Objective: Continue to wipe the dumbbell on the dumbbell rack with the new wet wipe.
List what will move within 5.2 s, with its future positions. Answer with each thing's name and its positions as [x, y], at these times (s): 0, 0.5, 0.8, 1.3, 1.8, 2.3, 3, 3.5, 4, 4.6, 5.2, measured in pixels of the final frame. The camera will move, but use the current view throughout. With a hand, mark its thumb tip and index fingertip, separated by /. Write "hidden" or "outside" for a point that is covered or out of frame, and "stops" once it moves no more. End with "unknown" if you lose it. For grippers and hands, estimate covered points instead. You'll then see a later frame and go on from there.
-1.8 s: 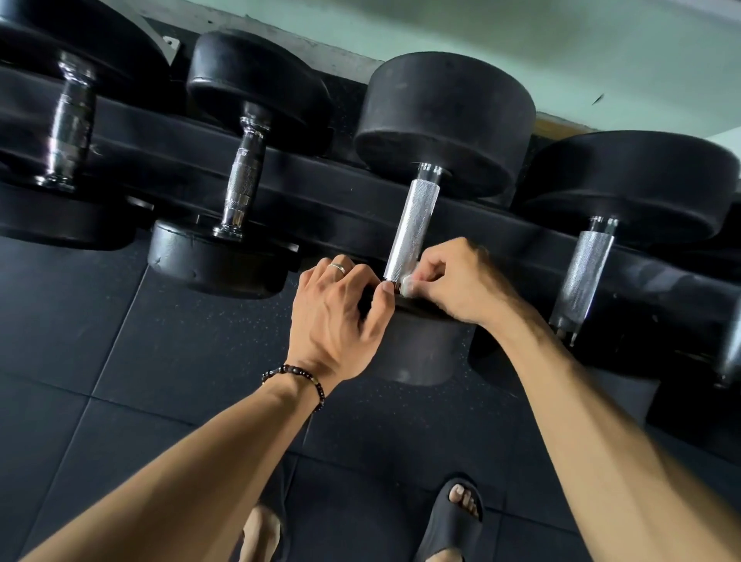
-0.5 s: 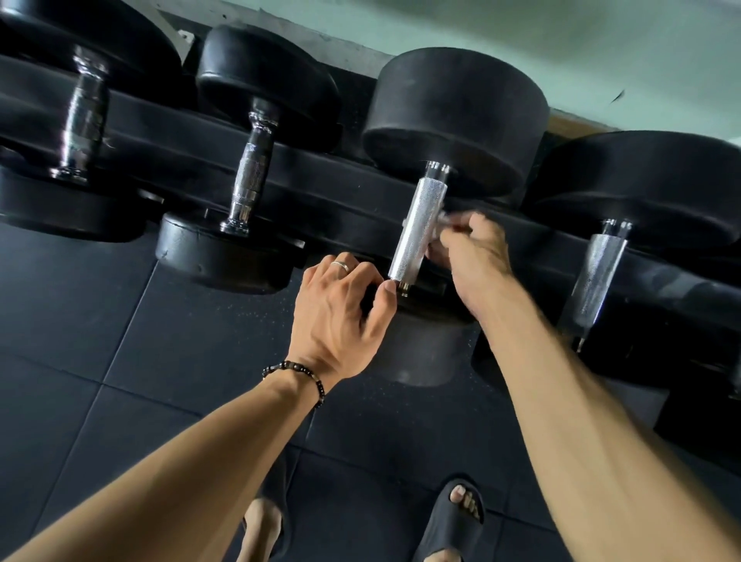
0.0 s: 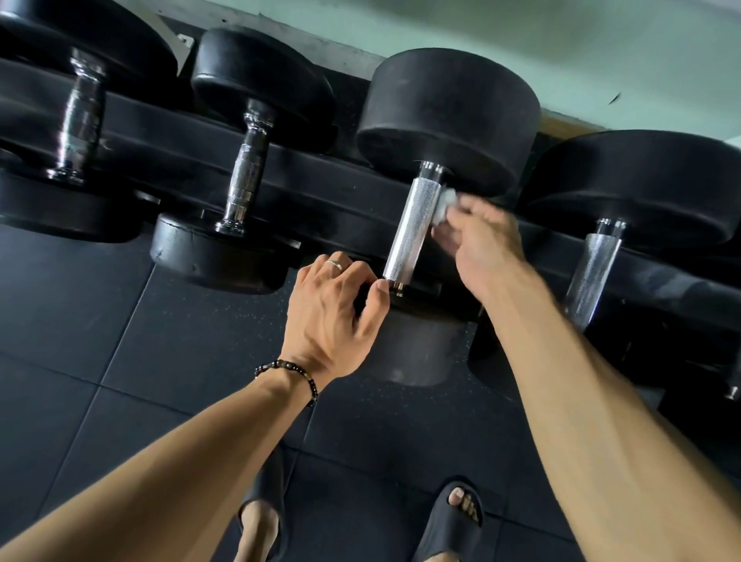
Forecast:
crumpled white wet wipe: [445, 205] [395, 229] [442, 192] [389, 238] [391, 221] [434, 255] [415, 232] [431, 218] [422, 219] [407, 261] [410, 233]
left hand: [377, 275]/[364, 298] [376, 274]/[363, 297] [376, 274]/[363, 297] [375, 275]/[366, 298] [375, 275]/[366, 298] [377, 275]/[366, 299] [422, 232]/[420, 221] [439, 211]/[426, 216] [420, 212]/[410, 212] [413, 255]/[399, 252] [403, 232]/[401, 229]
right hand: [438, 219]/[439, 203] [431, 256]/[420, 235] [434, 212]/[429, 188] [412, 257]/[402, 238] [426, 242]/[410, 214] [442, 256]/[428, 245] [458, 270]/[454, 255] [467, 308]/[434, 288] [469, 310]/[431, 295] [450, 294]/[435, 288] [441, 303]/[423, 298]

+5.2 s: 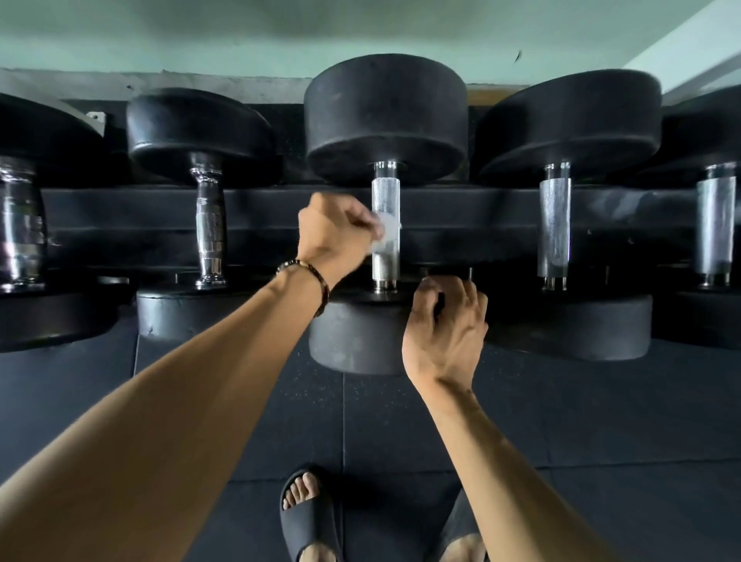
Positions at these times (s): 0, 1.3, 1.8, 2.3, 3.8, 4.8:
crumpled white wet wipe: [386, 232] [379, 196] [373, 237] [378, 231] [368, 242] [369, 256]
left hand: [378, 233]/[376, 230] [369, 217]/[380, 235] [381, 229]/[371, 231] [384, 235]/[371, 231] [371, 246]/[373, 236] [362, 264]/[373, 256]
right hand: [437, 285]/[418, 287] [436, 286]/[416, 297] [435, 288]/[415, 300] [434, 287]/[415, 301] [420, 282]/[412, 294] [420, 280]/[412, 295]

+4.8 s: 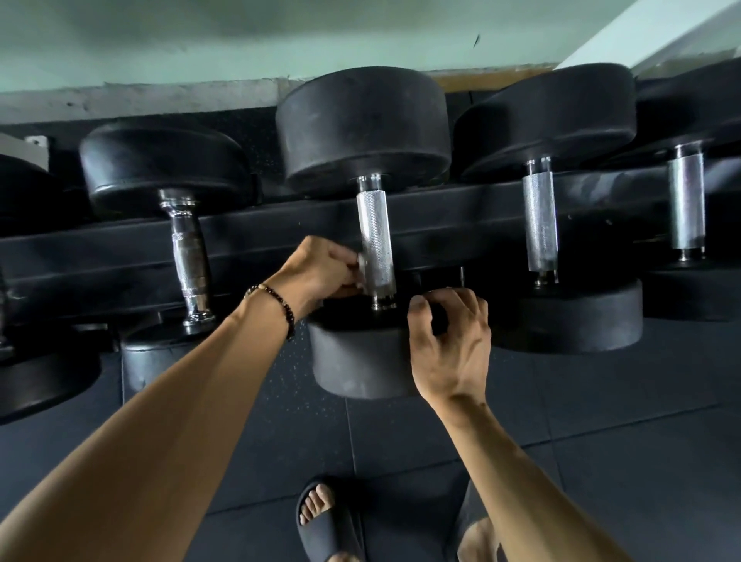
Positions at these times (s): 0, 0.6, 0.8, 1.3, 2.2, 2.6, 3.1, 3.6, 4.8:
crumpled white wet wipe: [361, 271] [374, 203] [393, 263] [390, 213] [398, 289] [362, 283] [310, 305] [208, 310] [162, 239]
left hand: [354, 280]/[365, 270] [360, 228]/[383, 203] [365, 267]/[389, 255] [365, 235]/[386, 215] [361, 291]/[385, 284] [348, 292]/[366, 287] [306, 311]/[314, 297] [160, 325]/[168, 326] [165, 343]/[164, 334]
right hand: [421, 297]/[412, 310] [423, 300]/[412, 307] [422, 299]/[411, 308] [423, 300]/[412, 310] [423, 297]/[413, 308] [423, 299]/[408, 311] [313, 324]/[302, 292] [215, 314]/[200, 311] [187, 246]/[183, 260]

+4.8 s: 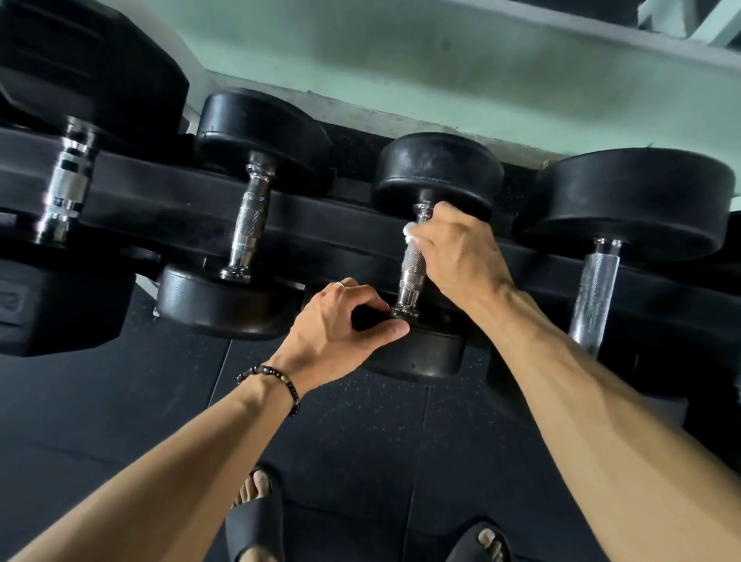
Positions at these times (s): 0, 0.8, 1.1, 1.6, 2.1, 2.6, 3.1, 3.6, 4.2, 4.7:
crumpled white wet wipe: [410, 232] [409, 269] [422, 245] [420, 274] [426, 271] [436, 220] [427, 282] [433, 249] [431, 280] [436, 256]
left hand: [407, 322]/[390, 313] [409, 305]/[383, 317] [404, 302]/[381, 317] [402, 301]/[380, 317] stops
right hand: [426, 245]/[420, 256] [416, 275]/[408, 275] [430, 248]/[427, 247] [419, 265]/[426, 279] [425, 259]/[428, 266] [449, 228]/[447, 253] [430, 271]/[433, 300] [438, 249]/[435, 263] [433, 293]/[417, 279] [437, 267]/[421, 263]

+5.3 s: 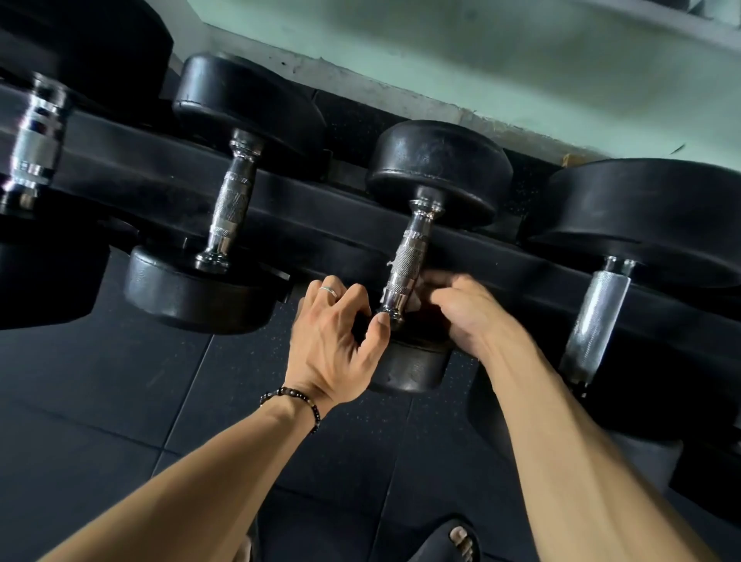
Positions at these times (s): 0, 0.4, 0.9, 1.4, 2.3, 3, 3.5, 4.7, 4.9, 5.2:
crumpled white wet wipe: [413, 297] [412, 298] [399, 252] [439, 290] [431, 227] [405, 261] [407, 243] [384, 293] [392, 256] [390, 257]
left hand: [380, 308]/[361, 324] [380, 307]/[361, 323] [377, 305]/[362, 323] [388, 310]/[375, 318] [438, 221]/[435, 223] [411, 251]/[409, 250] [406, 232]/[413, 236] [388, 283]/[383, 284] [388, 256]/[388, 250] [393, 256]/[389, 250]
right hand: [417, 307]/[405, 287] [423, 305]/[399, 286] [417, 268]/[411, 235] [452, 296]/[439, 275] [435, 325]/[433, 298] [437, 333]/[426, 302] [440, 338]/[421, 309] [435, 331]/[418, 315] stops

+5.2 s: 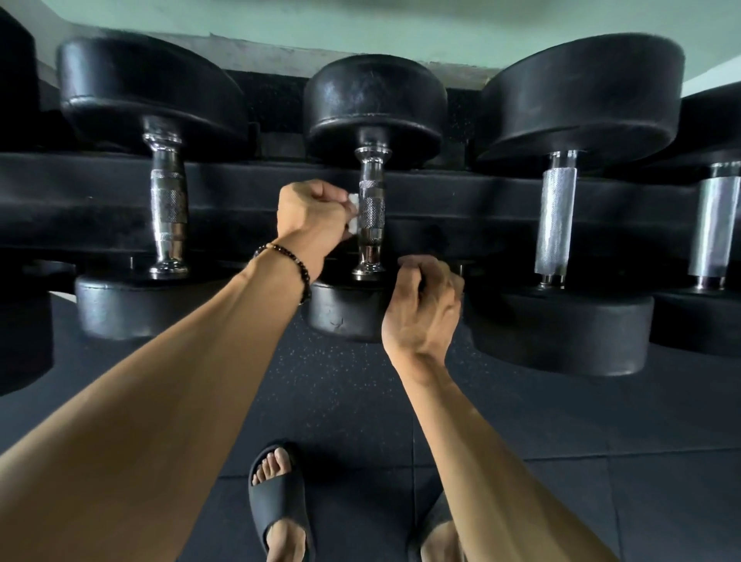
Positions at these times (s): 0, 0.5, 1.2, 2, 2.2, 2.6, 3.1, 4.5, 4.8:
crumpled white wet wipe: [352, 212] [360, 223] [361, 205] [352, 196] [357, 212] [355, 233] [372, 199] [292, 258] [211, 259]
left hand: [355, 211]/[349, 205] [364, 218]/[363, 210] [369, 198]/[365, 195] [356, 207]/[355, 190] [359, 234]/[369, 213] [356, 251]/[371, 233] [363, 214]/[382, 202] [287, 250]/[295, 245] [182, 250]/[210, 246]
right hand: [421, 271]/[392, 264] [420, 269]/[393, 264] [421, 271]/[395, 265] [421, 270]/[391, 269] [423, 270]/[392, 268] [421, 268]/[392, 268] [422, 268]/[391, 270] [284, 265]/[288, 236] [207, 260]/[206, 255]

